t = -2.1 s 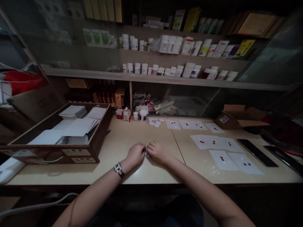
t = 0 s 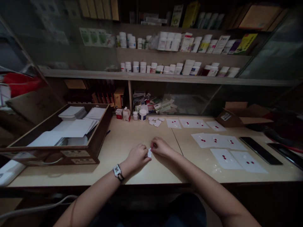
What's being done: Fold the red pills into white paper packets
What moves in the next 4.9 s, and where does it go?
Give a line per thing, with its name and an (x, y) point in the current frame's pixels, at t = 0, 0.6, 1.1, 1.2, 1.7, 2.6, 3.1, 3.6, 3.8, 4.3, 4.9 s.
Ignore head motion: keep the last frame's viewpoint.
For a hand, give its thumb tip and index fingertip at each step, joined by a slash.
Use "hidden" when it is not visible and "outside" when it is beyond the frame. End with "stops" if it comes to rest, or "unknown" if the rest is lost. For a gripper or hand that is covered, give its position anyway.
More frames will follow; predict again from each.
small folded white paper packet: (150, 153) (147, 145) (145, 145) (145, 144) (145, 143) (145, 142) (145, 139) (145, 138) (145, 139) (147, 137) (147, 137)
left hand: (150, 159)/(147, 157) (148, 145)/(146, 148) (147, 140)/(145, 142) (147, 141)/(145, 142) (146, 142)/(144, 142) (146, 145)/(145, 140) (146, 138)/(143, 137) (147, 138)/(145, 137) (146, 138)/(144, 138) (144, 140)/(147, 137) (145, 140)/(146, 140)
right hand: (152, 150)/(151, 147) (147, 144)/(147, 144) (147, 140)/(146, 141) (148, 141)/(145, 141) (149, 143)/(144, 143) (146, 141)/(148, 141) (146, 139)/(149, 140) (145, 141)/(148, 143) (145, 142)/(147, 142) stops

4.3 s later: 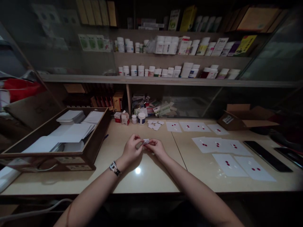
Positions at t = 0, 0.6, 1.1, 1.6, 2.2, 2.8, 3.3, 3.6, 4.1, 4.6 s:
left hand: (142, 145)/(145, 142) (143, 145)/(145, 146) (145, 146)/(143, 148) (144, 143)/(144, 146) (146, 145)/(143, 148) (149, 147)/(143, 148) (147, 145)/(143, 146) stops

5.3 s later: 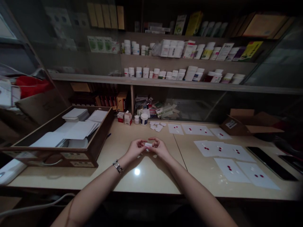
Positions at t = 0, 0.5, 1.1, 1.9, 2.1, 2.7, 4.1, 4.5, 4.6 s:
small folded white paper packet: (148, 144) (147, 145) (147, 144) (163, 130) (162, 128) hidden hidden hidden hidden
white paper square for pills: (176, 129) (176, 129) (176, 129) (176, 129) (176, 129) (174, 128) (144, 150) (141, 150) (141, 149)
left hand: (150, 147)/(147, 144) (149, 146)/(145, 145) (147, 148)/(144, 143) (142, 144)/(145, 142) (143, 144)/(146, 142) (143, 144)/(146, 143) (140, 152)/(143, 152) (134, 155)/(138, 146) (130, 150)/(135, 145)
right hand: (147, 147)/(149, 141) (146, 146)/(149, 145) (147, 147)/(148, 143) (165, 130)/(166, 128) (164, 130)/(164, 128) (176, 138)/(176, 135) (142, 166)/(144, 156) (151, 154)/(149, 152) (149, 152)/(147, 152)

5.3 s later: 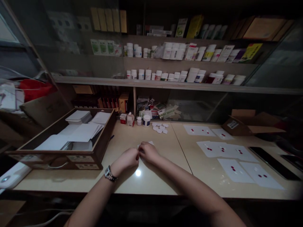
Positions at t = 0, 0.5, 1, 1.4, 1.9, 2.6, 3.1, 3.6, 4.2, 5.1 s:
white paper square for pills: (151, 143) (148, 147) (147, 151) (146, 149) (147, 149) (148, 148) stops
left hand: (136, 159)/(137, 162) (147, 154)/(148, 155) (145, 160)/(144, 154) (146, 162)/(145, 152) (145, 161)/(143, 158) (145, 155)/(143, 156) (144, 148)/(145, 147) (144, 148)/(144, 146) (142, 147)/(144, 147) (151, 157)/(152, 151)
right hand: (141, 152)/(140, 152) (149, 152)/(148, 152) (151, 155)/(150, 154) (150, 152)/(149, 150) (153, 156)/(152, 157) (152, 155)/(152, 157) (153, 151)/(152, 152) (153, 149)/(153, 149) stops

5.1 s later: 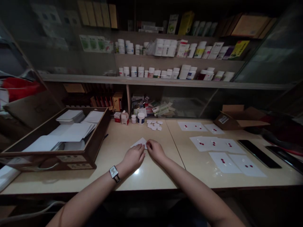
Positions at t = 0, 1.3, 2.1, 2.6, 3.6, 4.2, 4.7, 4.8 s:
white paper square for pills: (141, 143) (142, 142) (144, 143) (143, 143) (144, 144) (145, 147) (143, 145) (143, 145)
right hand: (148, 145)/(146, 146) (146, 151)/(145, 150) (147, 151)/(146, 150) (144, 152)/(145, 143) (149, 152)/(147, 151) (147, 157)/(147, 157) (147, 151)/(146, 152) (147, 151)/(146, 152)

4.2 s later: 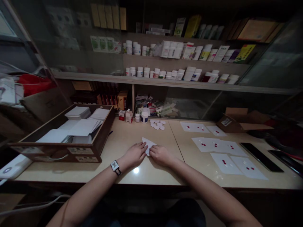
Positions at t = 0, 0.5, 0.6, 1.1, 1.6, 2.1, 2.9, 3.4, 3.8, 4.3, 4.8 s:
right hand: (150, 155)/(149, 154) (150, 149)/(149, 149) (150, 149)/(148, 149) (150, 148)/(148, 149) (149, 146)/(148, 147) (149, 153)/(148, 150) (150, 140)/(148, 137) (149, 144)/(149, 143) (149, 145)/(146, 142) (147, 146)/(149, 134) (149, 146)/(148, 141)

